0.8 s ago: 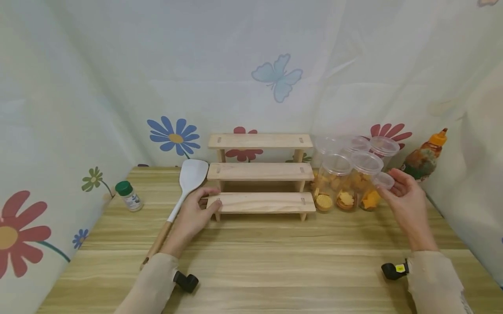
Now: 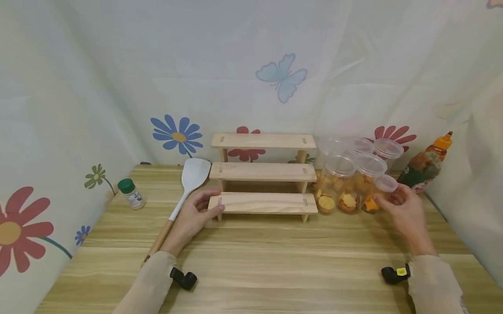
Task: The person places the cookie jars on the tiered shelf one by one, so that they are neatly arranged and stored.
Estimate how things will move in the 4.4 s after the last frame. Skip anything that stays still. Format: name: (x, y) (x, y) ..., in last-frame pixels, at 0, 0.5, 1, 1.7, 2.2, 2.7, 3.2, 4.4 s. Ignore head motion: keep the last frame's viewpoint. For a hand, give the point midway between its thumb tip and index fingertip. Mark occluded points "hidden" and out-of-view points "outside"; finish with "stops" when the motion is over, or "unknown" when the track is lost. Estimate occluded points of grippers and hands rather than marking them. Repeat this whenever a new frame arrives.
small clear cookie jar: (379, 194) (379, 194) (397, 181) (412, 150) (364, 129) (298, 122) (249, 123) (230, 121)
right hand: (371, 189) (369, 191) (387, 178) (398, 145) (350, 123) (290, 117) (244, 118) (227, 127)

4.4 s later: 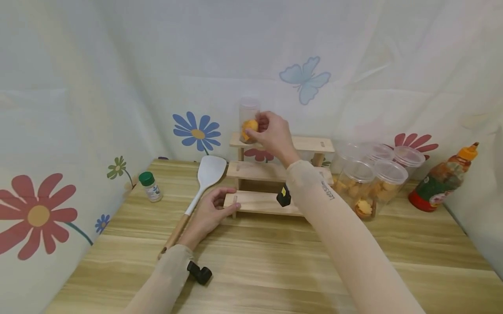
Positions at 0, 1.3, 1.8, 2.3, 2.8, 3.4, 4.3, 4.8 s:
tall clear cookie jar: (377, 189) (377, 189) (377, 189) (377, 189) (378, 190) (378, 190) (404, 176) (417, 167)
right hand: (246, 127) (345, 141) (390, 161) (378, 175) (369, 183) (366, 191) (390, 177) (401, 168)

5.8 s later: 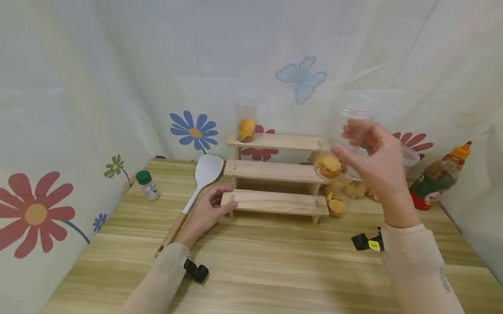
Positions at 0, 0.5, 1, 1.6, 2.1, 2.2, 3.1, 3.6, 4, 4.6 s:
tall clear cookie jar: (345, 137) (293, 108) (281, 112) stops
right hand: (332, 137) (285, 109) (276, 112) (276, 112) (279, 113) (281, 113) (343, 119) (353, 154) (347, 165) (343, 169)

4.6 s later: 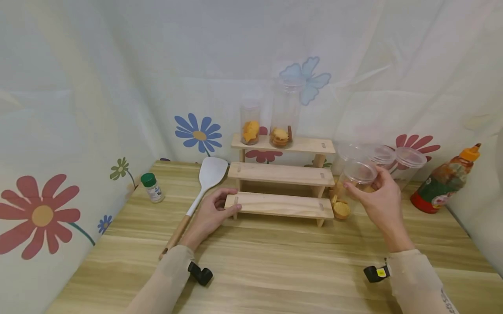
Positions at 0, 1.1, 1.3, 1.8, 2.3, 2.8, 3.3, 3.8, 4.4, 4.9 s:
tall clear cookie jar: (351, 190) (350, 191) (350, 190) (350, 190) (352, 189) (366, 178) (359, 152) (335, 117) (323, 115) (325, 115)
right hand: (348, 172) (343, 181) (343, 182) (342, 185) (344, 183) (355, 174) (348, 146) (326, 112) (315, 109) (316, 111)

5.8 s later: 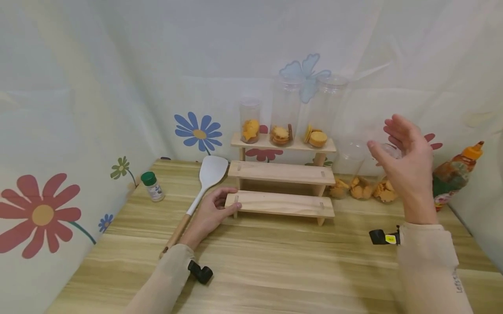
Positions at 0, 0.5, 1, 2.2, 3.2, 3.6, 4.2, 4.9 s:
tall clear cookie jar: (392, 182) (392, 182) (392, 182) (398, 172) (424, 163) (444, 152) (415, 145) (353, 149)
right hand: (373, 129) (415, 145) (415, 155) (391, 172) (417, 159) (432, 150) (401, 145) (341, 145)

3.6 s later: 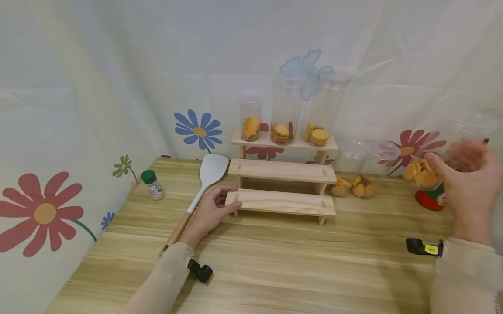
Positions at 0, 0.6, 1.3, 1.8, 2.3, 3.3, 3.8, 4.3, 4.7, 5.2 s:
tall clear cookie jar: (449, 151) (419, 143) (355, 147) (282, 144) (251, 139) (246, 139) stops
right hand: (436, 148) (404, 143) (343, 143) (276, 144) (245, 143) (243, 145) (256, 143) (299, 140) (352, 136) (393, 138)

